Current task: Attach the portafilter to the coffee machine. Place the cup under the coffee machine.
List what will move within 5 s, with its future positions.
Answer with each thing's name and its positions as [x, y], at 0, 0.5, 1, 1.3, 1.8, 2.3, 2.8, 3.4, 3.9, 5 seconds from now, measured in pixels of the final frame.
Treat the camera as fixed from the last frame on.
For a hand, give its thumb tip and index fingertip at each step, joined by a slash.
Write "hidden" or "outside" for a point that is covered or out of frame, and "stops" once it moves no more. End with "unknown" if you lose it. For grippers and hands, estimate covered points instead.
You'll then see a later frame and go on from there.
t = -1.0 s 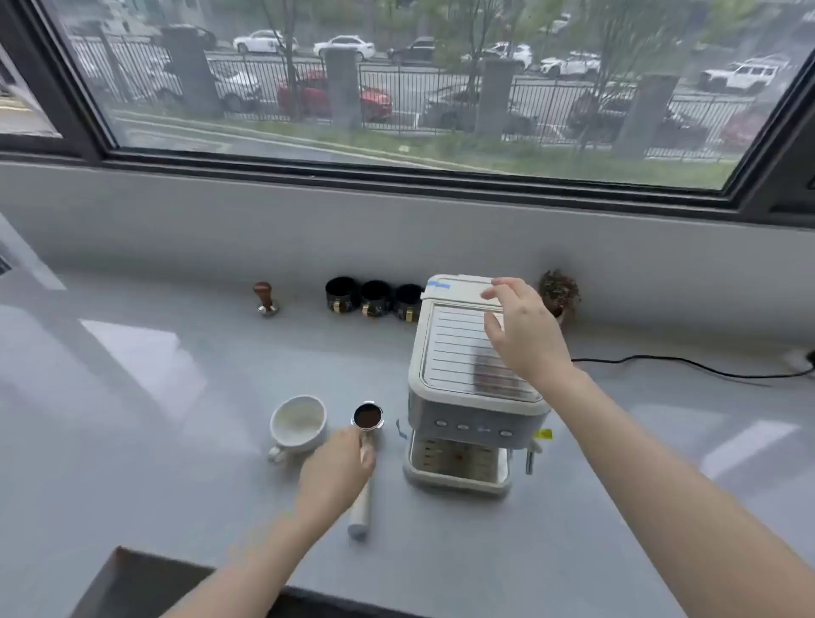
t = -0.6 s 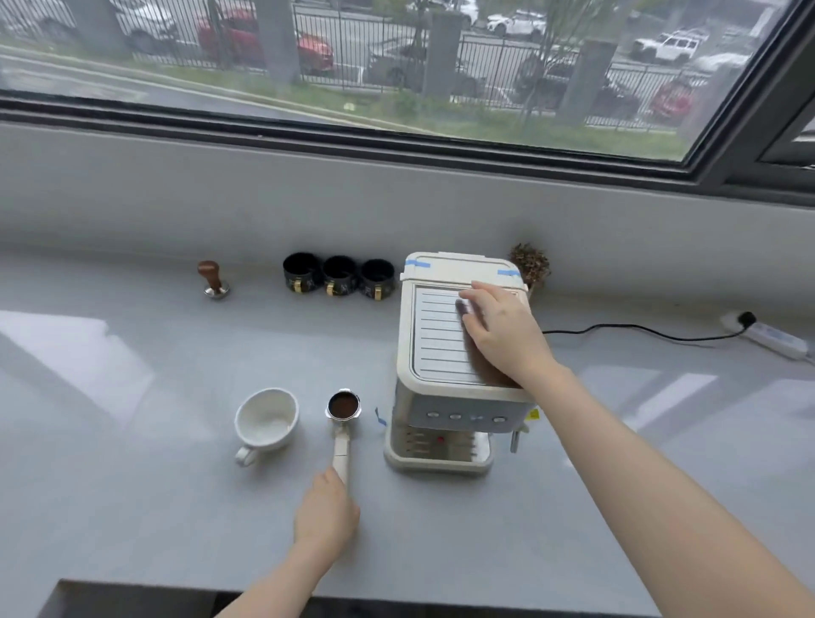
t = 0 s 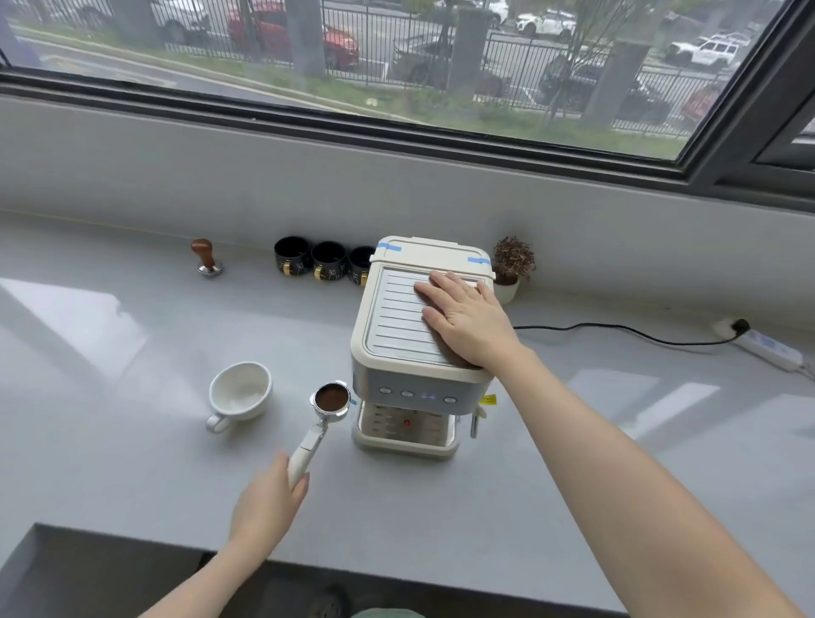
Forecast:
portafilter with cream handle: [309, 442] [383, 436] [362, 418] [350, 408] [347, 403] [387, 430] [408, 434] [404, 448] stops
white cup: [239, 394] [239, 394] [239, 394] [239, 394] [239, 394] [239, 394] [239, 394] [239, 394] [239, 389] [406, 419]
left hand: [303, 476]/[285, 486] [374, 461]/[363, 470] [364, 428]/[357, 428] [358, 418]/[356, 409] [355, 414]/[354, 405] [392, 448]/[387, 448] [426, 458]/[416, 465] [301, 419]/[309, 429] [225, 418]/[236, 427] [376, 419]/[381, 436]
right hand: [428, 302]/[418, 281] [424, 307]/[419, 281] [424, 307]/[418, 281] [423, 307]/[418, 281] [423, 306]/[418, 281] [423, 304]/[419, 280] [423, 305]/[422, 281] [439, 300]/[441, 282] [442, 300]/[444, 281] [444, 299]/[447, 279]

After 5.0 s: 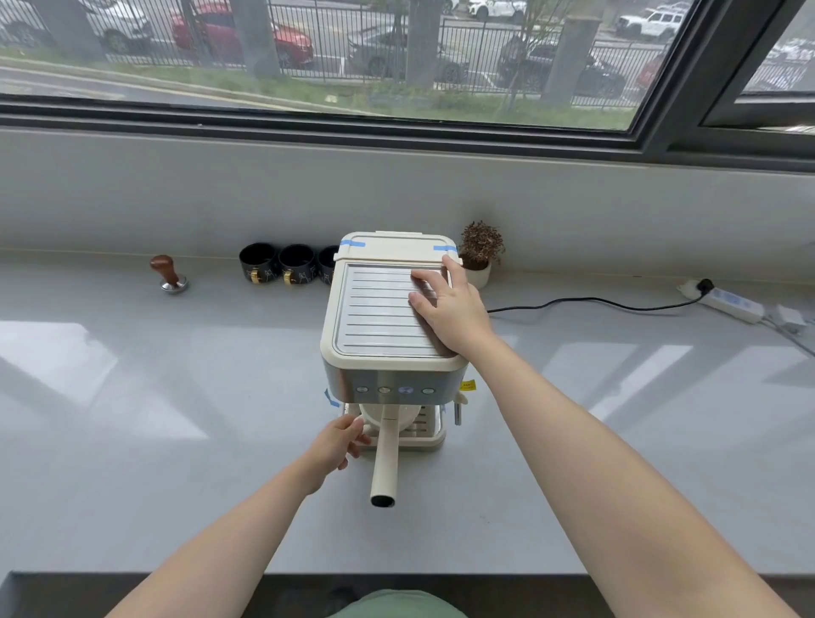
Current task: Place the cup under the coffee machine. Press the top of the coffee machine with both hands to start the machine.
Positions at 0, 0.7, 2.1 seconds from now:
left hand: [359, 419]/[365, 435] [368, 403]/[334, 328] [369, 401]/[340, 338]
right hand: [412, 290]/[414, 270] [409, 382]/[434, 343] [405, 388]/[436, 345]

